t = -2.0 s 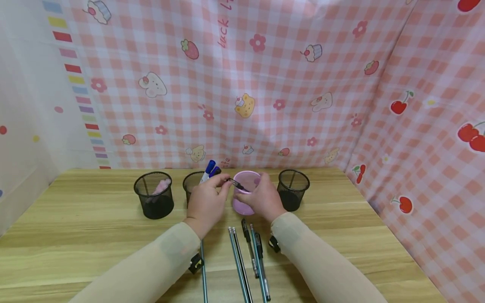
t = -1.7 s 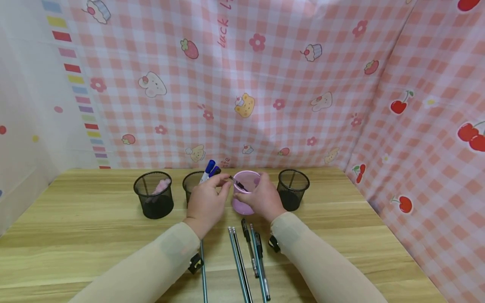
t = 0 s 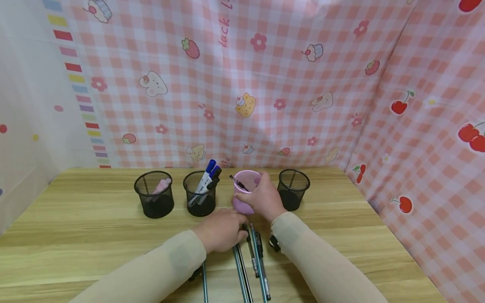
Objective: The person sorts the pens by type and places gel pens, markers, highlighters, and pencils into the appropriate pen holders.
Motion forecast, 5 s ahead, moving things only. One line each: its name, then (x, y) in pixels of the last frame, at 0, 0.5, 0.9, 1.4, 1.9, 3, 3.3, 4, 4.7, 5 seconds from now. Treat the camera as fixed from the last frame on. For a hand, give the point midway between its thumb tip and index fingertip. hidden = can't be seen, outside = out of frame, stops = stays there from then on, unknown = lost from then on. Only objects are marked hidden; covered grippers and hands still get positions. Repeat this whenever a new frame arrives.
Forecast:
black gel pen: (249, 247) (249, 248) (247, 247) (249, 247) (247, 250) (235, 239) (234, 235) (226, 225) (225, 200) (223, 191)
left hand: (246, 227) (247, 228) (244, 226) (244, 228) (242, 224) (240, 211) (236, 204) (225, 196) (217, 179) (212, 172)

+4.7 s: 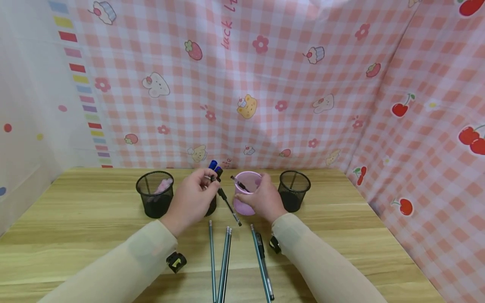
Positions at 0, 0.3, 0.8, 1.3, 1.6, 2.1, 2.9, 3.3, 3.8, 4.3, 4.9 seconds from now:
black gel pen: (226, 200) (224, 192) (221, 182) (219, 175) (219, 174) (224, 177) (231, 182) (234, 184) (238, 185) stops
left hand: (218, 179) (214, 173) (207, 166) (202, 163) (204, 164) (209, 167) (218, 174) (222, 175) (227, 177) (229, 177) (231, 178)

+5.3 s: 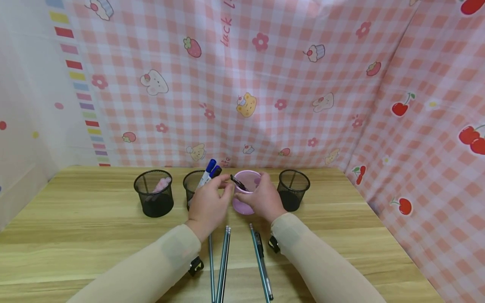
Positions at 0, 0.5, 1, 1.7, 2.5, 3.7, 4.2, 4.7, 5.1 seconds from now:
black gel pen: (264, 263) (264, 263) (264, 263) (262, 265) (246, 273) (243, 273) (240, 273) (235, 271) (231, 266)
green pencil: (259, 263) (259, 263) (259, 263) (257, 264) (237, 268) (238, 269) (237, 269) (231, 267) (229, 266)
left hand: (231, 178) (240, 199) (253, 237) (257, 247) (245, 248) (241, 250) (241, 244) (238, 238) (237, 229)

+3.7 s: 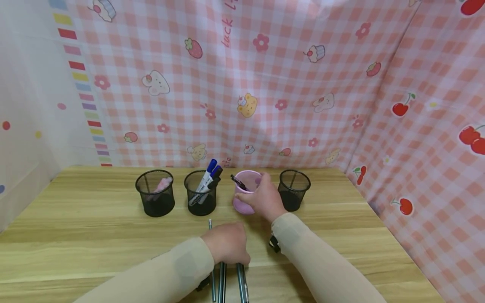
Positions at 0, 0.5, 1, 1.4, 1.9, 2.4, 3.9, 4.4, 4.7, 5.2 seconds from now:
black gel pen: (243, 273) (241, 273) (235, 270) (231, 265) (231, 252) (230, 224) (224, 175) (226, 177) (228, 178) (232, 180)
green pencil: (239, 268) (237, 268) (231, 267) stops
left hand: (242, 250) (242, 244) (238, 238) (237, 229) (235, 219) (227, 194) (210, 164) (212, 165) (214, 167) (220, 171)

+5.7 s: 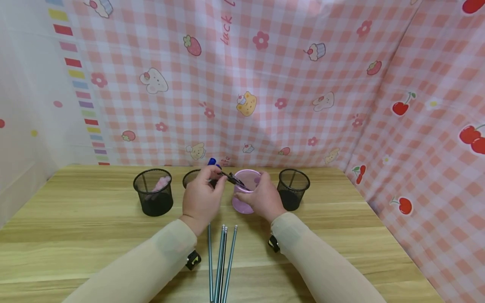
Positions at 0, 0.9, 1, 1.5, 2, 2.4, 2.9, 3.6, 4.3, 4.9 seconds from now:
left hand: (224, 173) (229, 177) (229, 177) (231, 179) (232, 179) (233, 180) (235, 185) (231, 191) (218, 209) (211, 216)

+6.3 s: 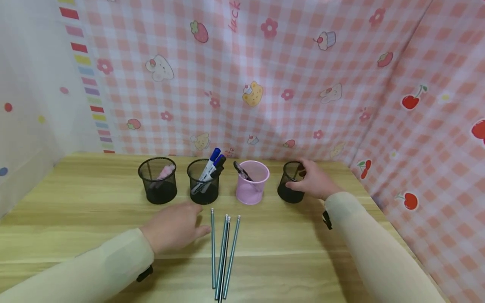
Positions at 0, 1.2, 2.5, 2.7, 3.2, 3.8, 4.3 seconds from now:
green pencil: (213, 247) (210, 249) (201, 252) (201, 251) (203, 242) (214, 218) (229, 188)
left hand: (207, 215) (214, 222) (215, 209) (215, 209) (218, 201) (218, 179) (215, 158)

